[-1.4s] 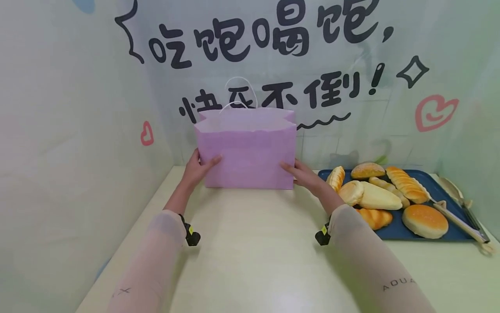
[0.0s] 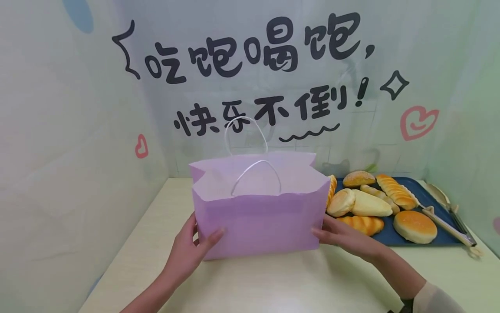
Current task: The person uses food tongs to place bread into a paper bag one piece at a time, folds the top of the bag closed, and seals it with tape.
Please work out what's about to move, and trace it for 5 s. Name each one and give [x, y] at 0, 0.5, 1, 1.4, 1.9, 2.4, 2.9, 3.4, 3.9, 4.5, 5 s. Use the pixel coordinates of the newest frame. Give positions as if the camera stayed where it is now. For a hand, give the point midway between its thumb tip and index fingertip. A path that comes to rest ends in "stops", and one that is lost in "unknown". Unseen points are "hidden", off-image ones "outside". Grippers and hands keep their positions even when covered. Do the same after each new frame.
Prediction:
cream-tipped metal food tongs: [447, 217] [447, 217] [447, 217] [447, 217] [438, 202] [440, 203] [454, 190] [401, 190] [381, 204] [375, 207] [371, 205]
left hand: [215, 217] [196, 199] [198, 172] [205, 176] stops
right hand: [305, 218] [315, 216] [399, 188] [437, 204] [434, 209] [435, 214] [446, 201] [399, 193] [378, 206] [372, 209] [369, 209]

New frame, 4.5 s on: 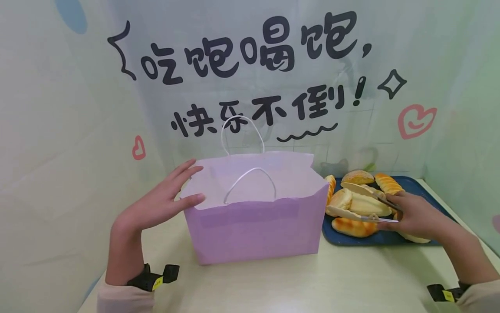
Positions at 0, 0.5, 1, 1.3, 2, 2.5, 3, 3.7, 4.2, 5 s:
cream-tipped metal food tongs: [371, 207] [368, 205] [368, 203] [375, 196] [388, 165] [371, 162] [319, 177] [352, 165] [366, 166] [360, 186]
small pale round bun: [340, 201] [340, 201] [342, 200] [346, 190] [348, 149] [323, 142] [283, 167] hidden hidden hidden
right hand: [371, 209] [367, 209] [371, 206] [381, 199] [394, 174] [372, 173] [331, 183] [359, 174] [372, 171] [364, 198]

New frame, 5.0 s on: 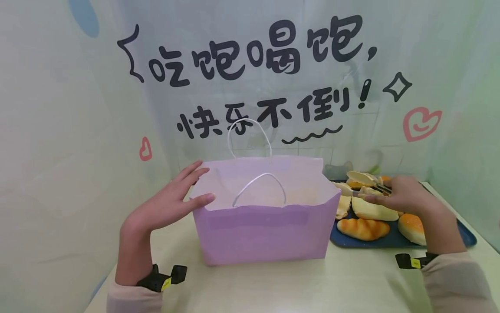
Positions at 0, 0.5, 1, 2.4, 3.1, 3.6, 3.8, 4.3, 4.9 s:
cream-tipped metal food tongs: [369, 187] [361, 192] [357, 191] [375, 165] [397, 143] [374, 141] [348, 150] [314, 167] [322, 157]
crimped rectangular pastry: [343, 201] [343, 201] [339, 195] [348, 167] [351, 134] [326, 125] [303, 137] [273, 159] [250, 198]
right hand: [370, 199] [362, 202] [354, 201] [376, 173] [397, 154] [376, 158] [352, 166] [320, 183] [327, 172]

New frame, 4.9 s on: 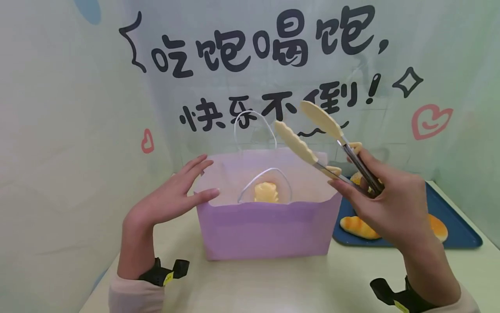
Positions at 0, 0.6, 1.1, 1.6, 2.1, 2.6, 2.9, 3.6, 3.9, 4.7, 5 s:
cream-tipped metal food tongs: [330, 154] [382, 146] [397, 162] [389, 198] [388, 212] [388, 211] [390, 212] [395, 211] [398, 207] [404, 179] [399, 166]
pale triangular pastry: [378, 207] [378, 207] [378, 207] [378, 207] [378, 207] [378, 207] [379, 207] [379, 205] [380, 200] [363, 158] [350, 138]
right hand: [335, 169] [383, 161] [398, 173] [394, 204] [391, 223] [392, 227] [393, 228] [400, 227] [403, 222] [413, 188] [403, 180]

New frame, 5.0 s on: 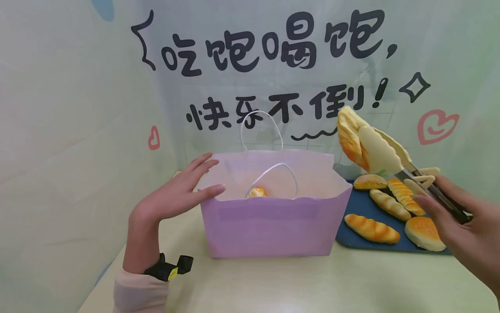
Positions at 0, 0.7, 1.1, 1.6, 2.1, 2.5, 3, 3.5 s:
cream-tipped metal food tongs: [406, 169] [317, 161] [299, 164] [288, 166] [321, 158] [362, 154] [411, 174] [435, 189]
pale triangular pastry: [359, 139] [273, 145] [260, 156] [235, 192] hidden hidden hidden hidden
right hand: [410, 183] [328, 173] [305, 173] [293, 171] [331, 166] [369, 166] [411, 185] [438, 198]

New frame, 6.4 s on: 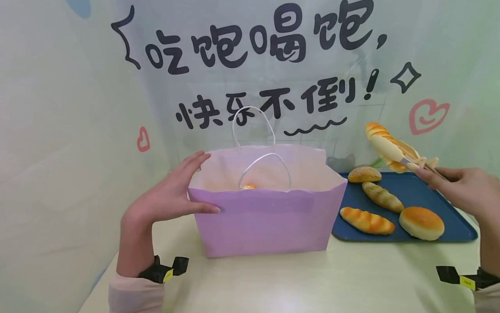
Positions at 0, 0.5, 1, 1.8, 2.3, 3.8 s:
cream-tipped metal food tongs: [408, 161] [393, 152] [363, 148] [304, 168] [313, 163] [383, 171]
long ridged golden bread: [386, 146] [368, 135] [329, 127] [267, 150] hidden hidden
right hand: [423, 169] [403, 163] [371, 161] [316, 176] [325, 173] [382, 186]

